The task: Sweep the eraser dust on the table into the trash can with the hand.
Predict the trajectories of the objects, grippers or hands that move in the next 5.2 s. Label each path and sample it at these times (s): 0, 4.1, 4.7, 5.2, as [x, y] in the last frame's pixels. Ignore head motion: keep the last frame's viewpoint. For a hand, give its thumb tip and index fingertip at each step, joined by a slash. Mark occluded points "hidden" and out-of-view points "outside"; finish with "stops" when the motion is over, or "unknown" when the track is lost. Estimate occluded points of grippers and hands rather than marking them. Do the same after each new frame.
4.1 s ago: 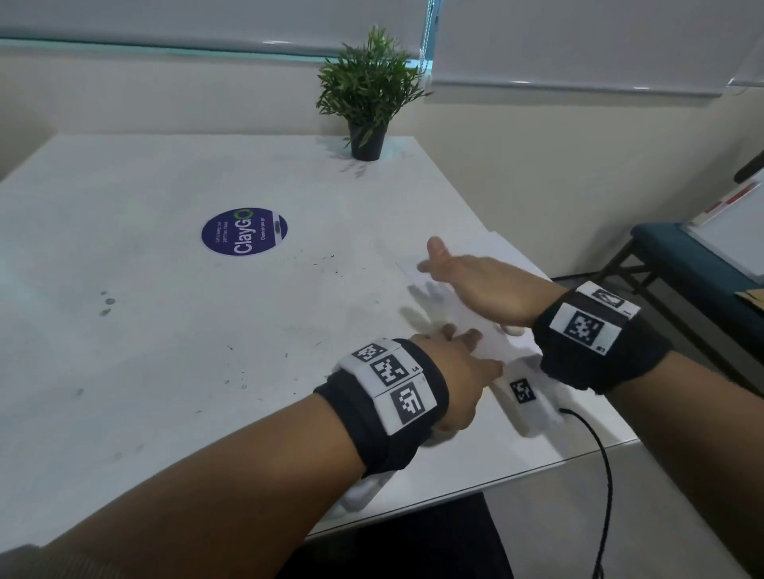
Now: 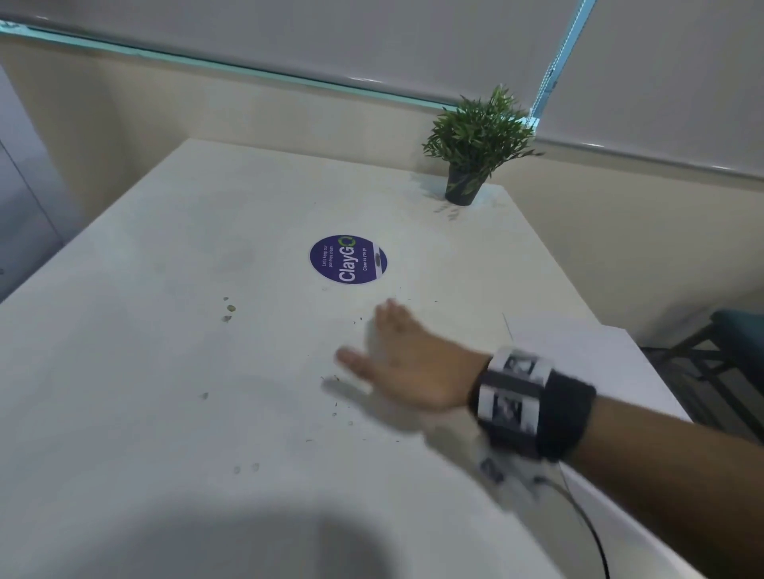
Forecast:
dark eraser dust: hidden [276, 398] [275, 382] [273, 368]

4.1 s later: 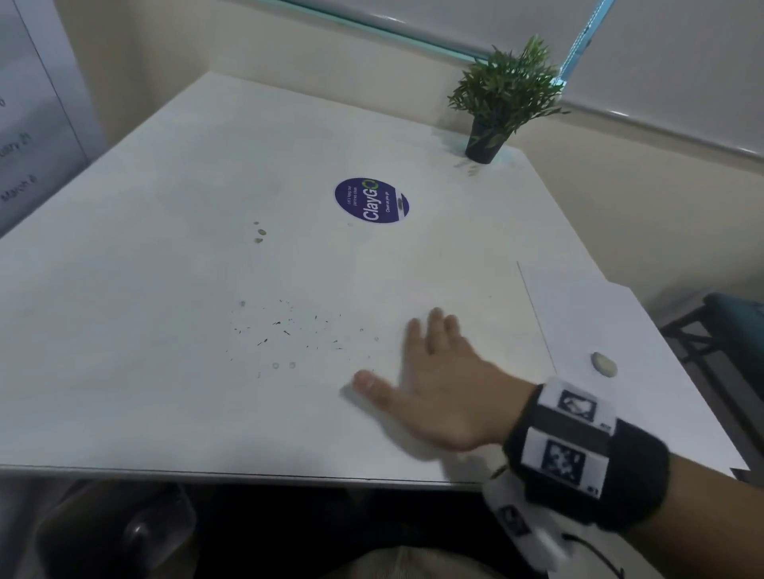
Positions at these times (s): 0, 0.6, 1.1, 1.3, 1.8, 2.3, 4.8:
dark eraser dust: [292, 332] [292, 316] [291, 303] [291, 303] [291, 303] [291, 303] hidden

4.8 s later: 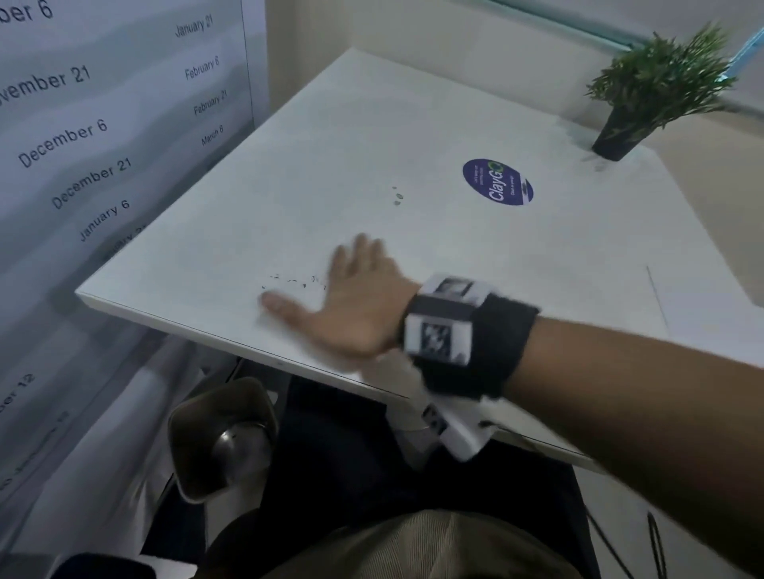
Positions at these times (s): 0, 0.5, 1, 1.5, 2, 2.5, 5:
small beige trash can: [223, 438] [223, 438] [223, 438] [223, 438] [223, 438] [223, 438] [233, 389]
dark eraser dust: hidden [262, 291] [262, 291] [262, 291] [262, 291] hidden [203, 295]

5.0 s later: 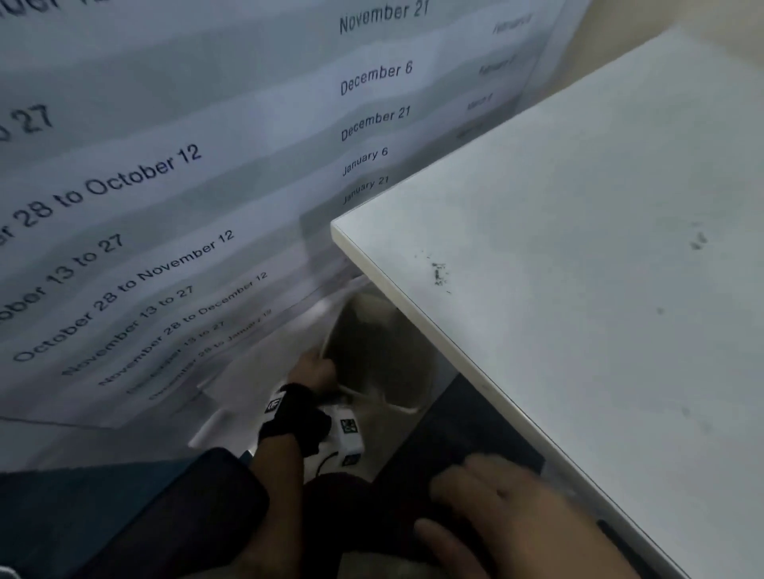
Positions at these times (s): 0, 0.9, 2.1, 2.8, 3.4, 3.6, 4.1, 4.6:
small beige trash can: [380, 352] [413, 358] [305, 357] [303, 347] [300, 349] [313, 352] [288, 351] [313, 356]
left hand: [333, 371]/[345, 356] [399, 355]/[393, 313] [226, 319]/[273, 308] [223, 311]/[262, 294] [224, 312]/[264, 299] [221, 311]/[257, 298] [214, 311]/[252, 300] [239, 316]/[275, 303]
right hand: [417, 511]/[440, 527] [463, 329]/[465, 343] [300, 320]/[394, 234] [290, 349]/[368, 249] [268, 366]/[335, 270] [318, 298]/[385, 229] [264, 361]/[327, 258] [289, 460]/[309, 379]

